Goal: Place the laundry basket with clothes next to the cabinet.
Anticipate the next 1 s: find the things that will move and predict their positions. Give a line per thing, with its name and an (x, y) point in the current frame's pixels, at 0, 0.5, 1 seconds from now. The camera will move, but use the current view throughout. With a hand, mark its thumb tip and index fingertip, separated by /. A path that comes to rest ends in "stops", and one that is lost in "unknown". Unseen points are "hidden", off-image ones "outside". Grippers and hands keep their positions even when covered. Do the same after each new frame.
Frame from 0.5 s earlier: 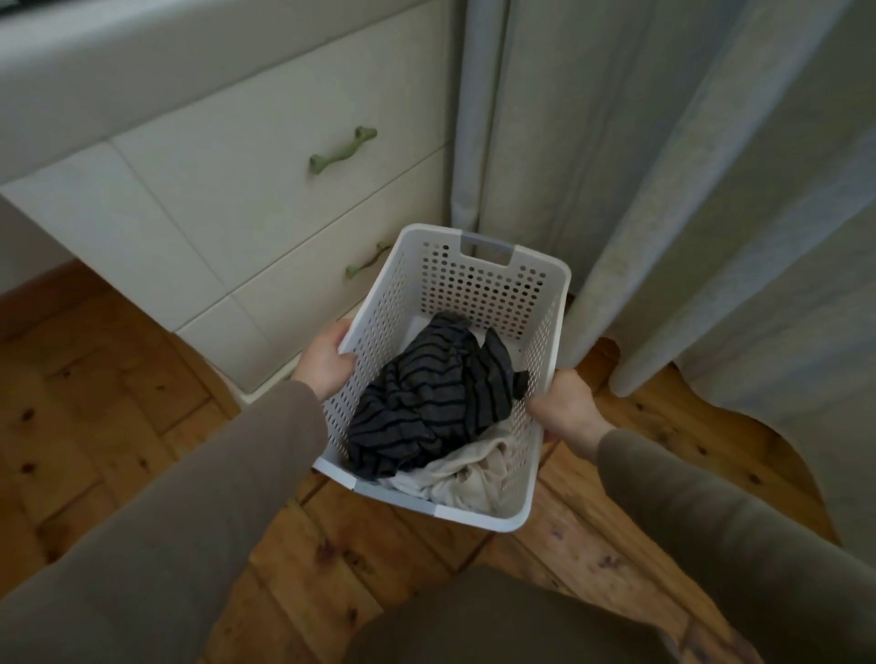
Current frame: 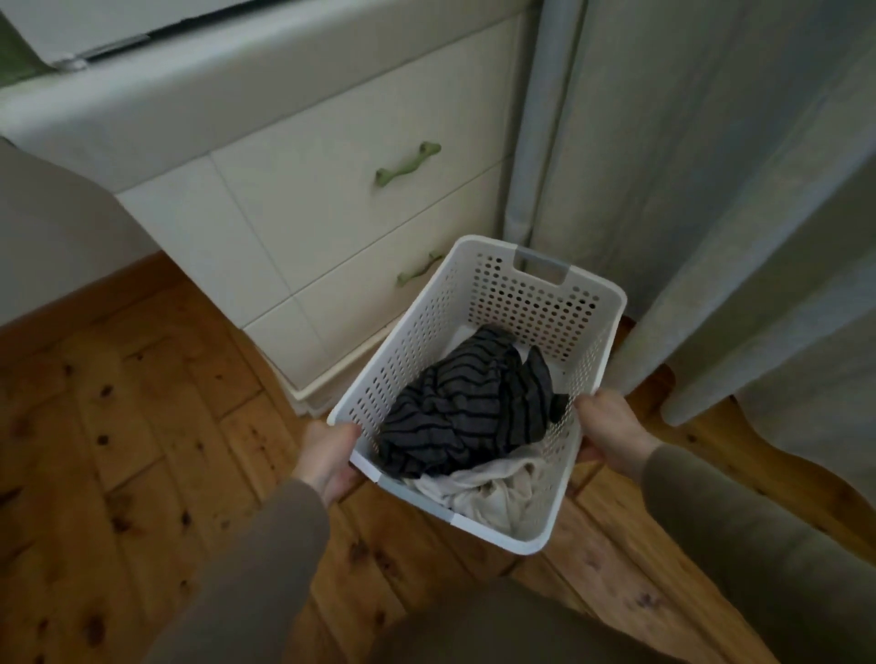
white laundry basket with clothes: (482, 392) (444, 363) (441, 360)
left hand: (357, 433)/(351, 425) (312, 373)/(305, 371) (304, 367)/(298, 359)
right hand: (571, 399)/(561, 408) (517, 400)/(509, 399) (504, 401)/(498, 398)

